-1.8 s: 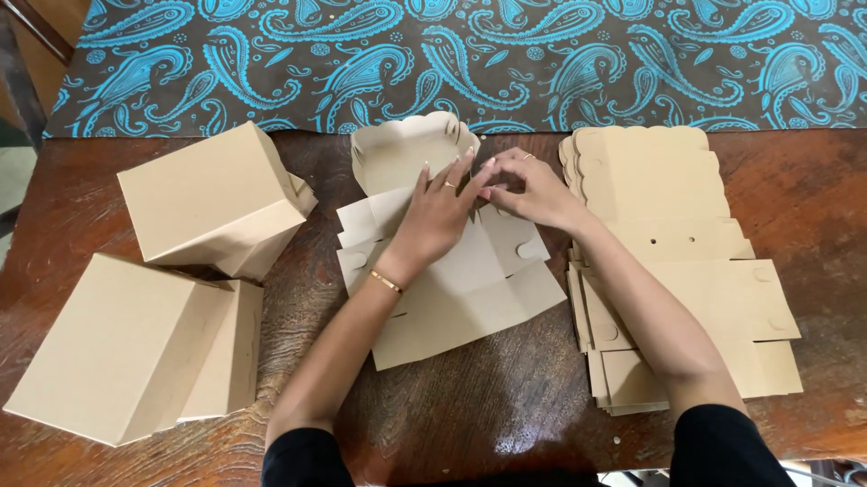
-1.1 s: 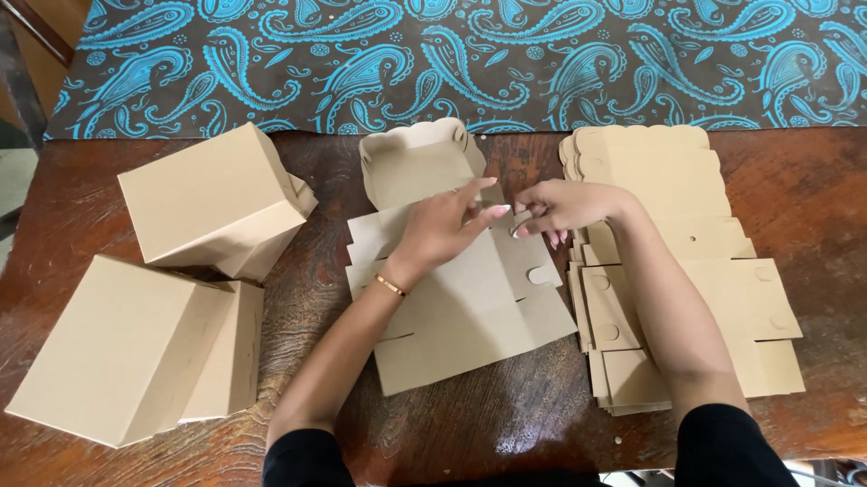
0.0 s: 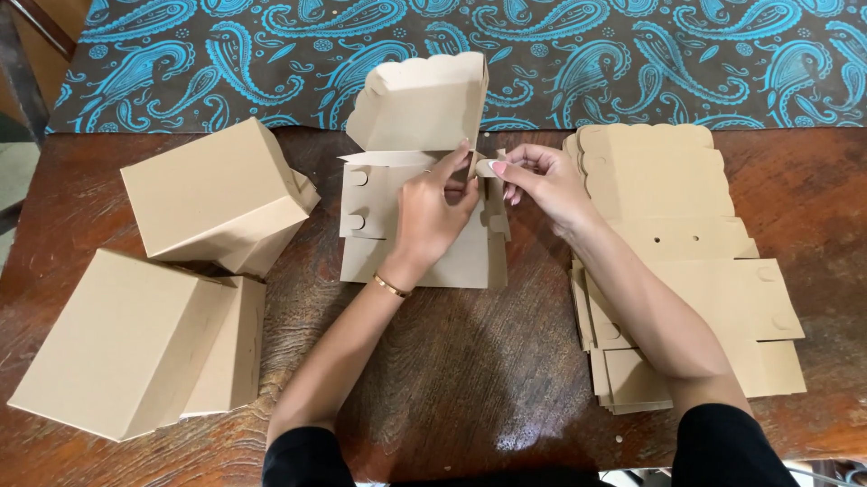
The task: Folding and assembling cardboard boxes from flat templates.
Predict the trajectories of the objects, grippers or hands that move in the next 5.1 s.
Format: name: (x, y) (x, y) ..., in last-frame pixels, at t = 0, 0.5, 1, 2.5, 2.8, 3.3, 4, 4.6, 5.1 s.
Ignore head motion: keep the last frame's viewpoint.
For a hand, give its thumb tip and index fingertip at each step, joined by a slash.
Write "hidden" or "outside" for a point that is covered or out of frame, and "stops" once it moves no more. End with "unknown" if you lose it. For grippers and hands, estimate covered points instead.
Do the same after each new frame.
scalloped brown cardboard box: (424, 193) (422, 194) (422, 194) (422, 195) (423, 195) (421, 194) (404, 206) (412, 208) (459, 192)
left hand: (470, 184)/(464, 145) (469, 187)/(466, 145) (474, 191)/(469, 147) (469, 195)/(483, 161) (473, 193)/(482, 159) (473, 168)/(475, 153) (466, 175)/(465, 176) (476, 189)/(475, 175) (498, 187)/(498, 148)
right hand: (497, 169)/(497, 169) (494, 171)/(495, 174) (493, 173)/(493, 174) (490, 177)/(502, 184) (492, 173)/(501, 184) (502, 156)/(498, 175) (480, 181)/(483, 191) (478, 179)/(485, 187) (524, 164)/(534, 159)

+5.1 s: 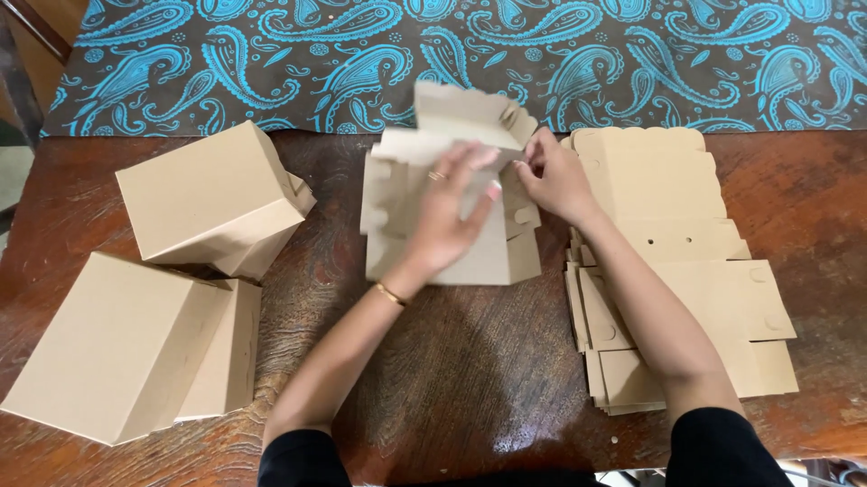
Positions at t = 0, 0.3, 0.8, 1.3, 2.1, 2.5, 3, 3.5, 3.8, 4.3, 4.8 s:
scalloped brown cardboard box: (454, 193) (480, 186) (490, 186) (517, 219) (506, 202) (507, 198) (516, 196) (523, 198) (523, 200) (516, 202) (502, 203)
left hand: (492, 188)/(491, 150) (426, 150)/(383, 102) (428, 173)/(433, 130) (464, 195)/(484, 153) (445, 158)/(445, 171) (454, 164)/(452, 179) (464, 174)/(461, 189) (473, 185)/(468, 202) (475, 176)/(461, 191) (468, 195)/(451, 212) (449, 191)/(436, 211)
right hand: (518, 167)/(529, 161) (540, 149)/(552, 134) (523, 140)/(537, 125) (501, 157)/(516, 150) (501, 155)/(515, 131) (489, 172)/(483, 177) (490, 170)/(482, 189) (495, 170)/(483, 196) (489, 172)/(483, 189) (471, 185)/(469, 191) (473, 187)/(467, 186)

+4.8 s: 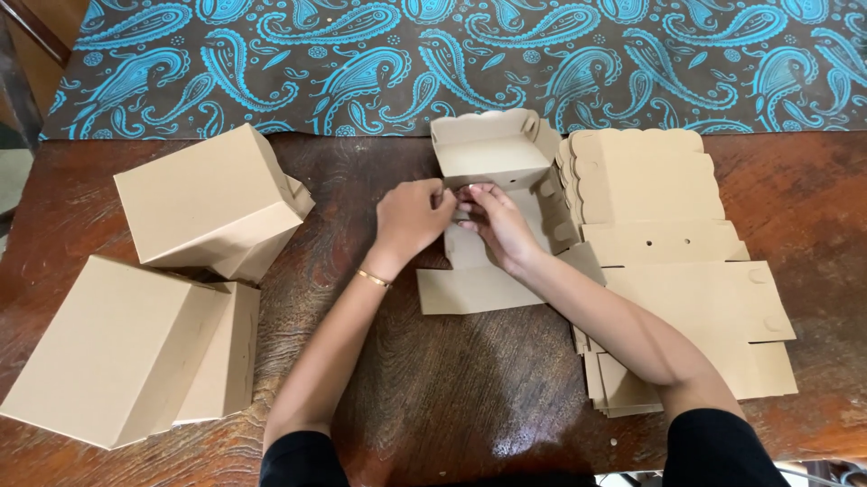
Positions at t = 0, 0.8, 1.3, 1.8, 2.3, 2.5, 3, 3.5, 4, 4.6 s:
scalloped brown cardboard box: (501, 206) (453, 194) (455, 156) (453, 164) (424, 164) (415, 154) (415, 153) (418, 152) (421, 155) (417, 162)
left hand: (448, 194)/(435, 214) (546, 288)/(496, 259) (509, 247)/(493, 243) (508, 245)/(493, 247) (494, 195)/(495, 221) (489, 184)/(490, 209) (485, 184)/(481, 203) (493, 188)/(479, 202) (488, 205)/(479, 190) (482, 204)/(475, 205)
right hand: (472, 190)/(466, 189) (505, 197)/(510, 211) (515, 170)/(512, 180) (517, 173)/(519, 186) (494, 190)/(498, 193) (492, 189)/(497, 196) (493, 186)/(502, 192) (491, 197)/(498, 203) (506, 178)/(509, 186) (491, 194)/(488, 193)

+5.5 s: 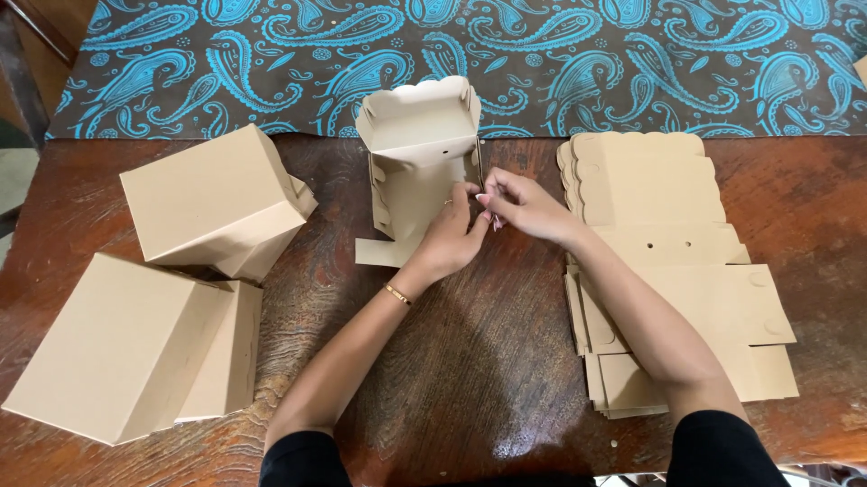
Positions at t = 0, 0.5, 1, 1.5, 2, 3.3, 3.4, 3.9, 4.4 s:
scalloped brown cardboard box: (421, 170) (443, 141) (453, 142) (485, 179) (468, 200) (470, 213) (473, 217) (461, 213) (457, 211)
left hand: (489, 217)/(480, 191) (472, 187)/(475, 167) (446, 189)/(430, 202) (450, 238)/(444, 238) (428, 267)/(426, 276) (434, 273)/(445, 286) (432, 273)/(442, 287) (446, 282)/(450, 291) (460, 291)/(458, 295)
right hand: (482, 202)/(487, 203) (517, 169)/(527, 176) (524, 163)/(537, 166) (431, 276)/(447, 264) (467, 298)/(486, 306) (470, 285)/(473, 286) (470, 281)/(472, 284) (462, 271)/(467, 274) (465, 278)/(468, 282)

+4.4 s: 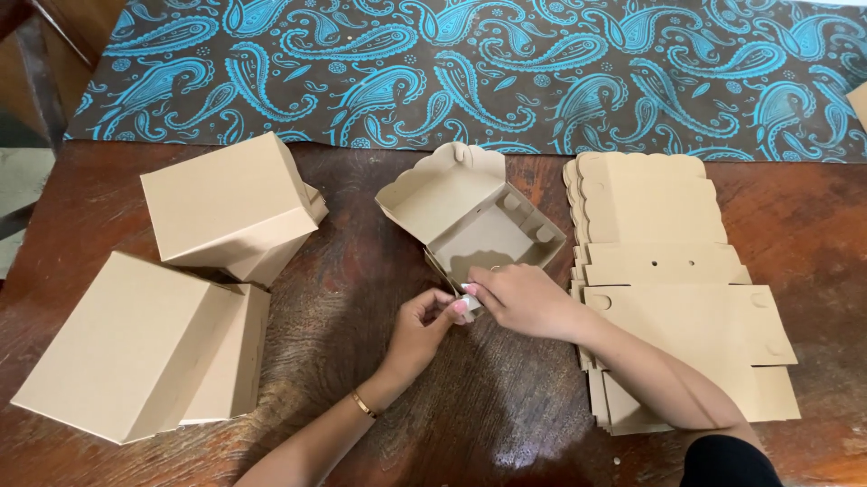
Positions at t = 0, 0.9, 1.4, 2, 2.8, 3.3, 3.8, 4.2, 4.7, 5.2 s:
scalloped brown cardboard box: (467, 223) (490, 248) (486, 257) (481, 252) (467, 252) (459, 250) (460, 257) (452, 254) (453, 266) (444, 251)
left hand: (468, 303)/(465, 306) (470, 318)/(444, 320) (434, 312)/(414, 336) (416, 270)/(389, 304) (407, 266)/(404, 248) (386, 262)/(390, 231) (382, 263)/(398, 242) (418, 315)/(397, 225) (410, 285)/(388, 228) (386, 261)/(377, 223)
right hand: (474, 290)/(476, 294) (464, 306)/(458, 306) (541, 182)/(555, 192) (533, 193)/(527, 210) (529, 230)/(511, 192) (519, 233)/(500, 209) (501, 238)/(487, 211) (512, 275)/(483, 206) (512, 268)/(483, 203) (497, 227)/(483, 197)

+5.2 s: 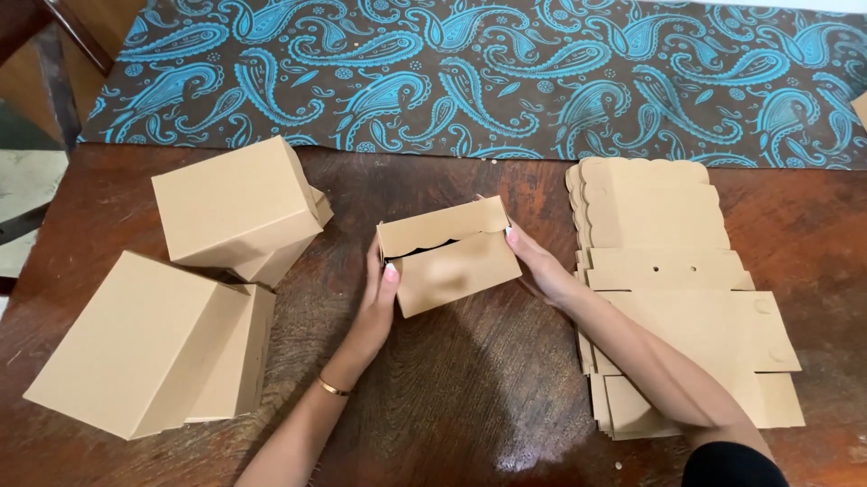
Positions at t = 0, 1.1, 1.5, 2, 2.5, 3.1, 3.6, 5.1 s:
scalloped brown cardboard box: (447, 254) (447, 256) (452, 257) (449, 255) (449, 257) (446, 244) (451, 193) (203, 163)
left hand: (390, 263)/(382, 226) (401, 270)/(380, 226) (433, 305)/(400, 237) (438, 304)/(387, 219) (427, 314)/(394, 233) (434, 306)/(416, 250) (445, 293)/(412, 244) (443, 296)/(411, 248)
right hand: (500, 231)/(486, 200) (486, 239)/(483, 198) (496, 237)/(482, 203) (499, 293)/(481, 198) (497, 288)/(482, 203) (500, 274)/(487, 213) (513, 209)/(490, 160) (353, 185)/(317, 130)

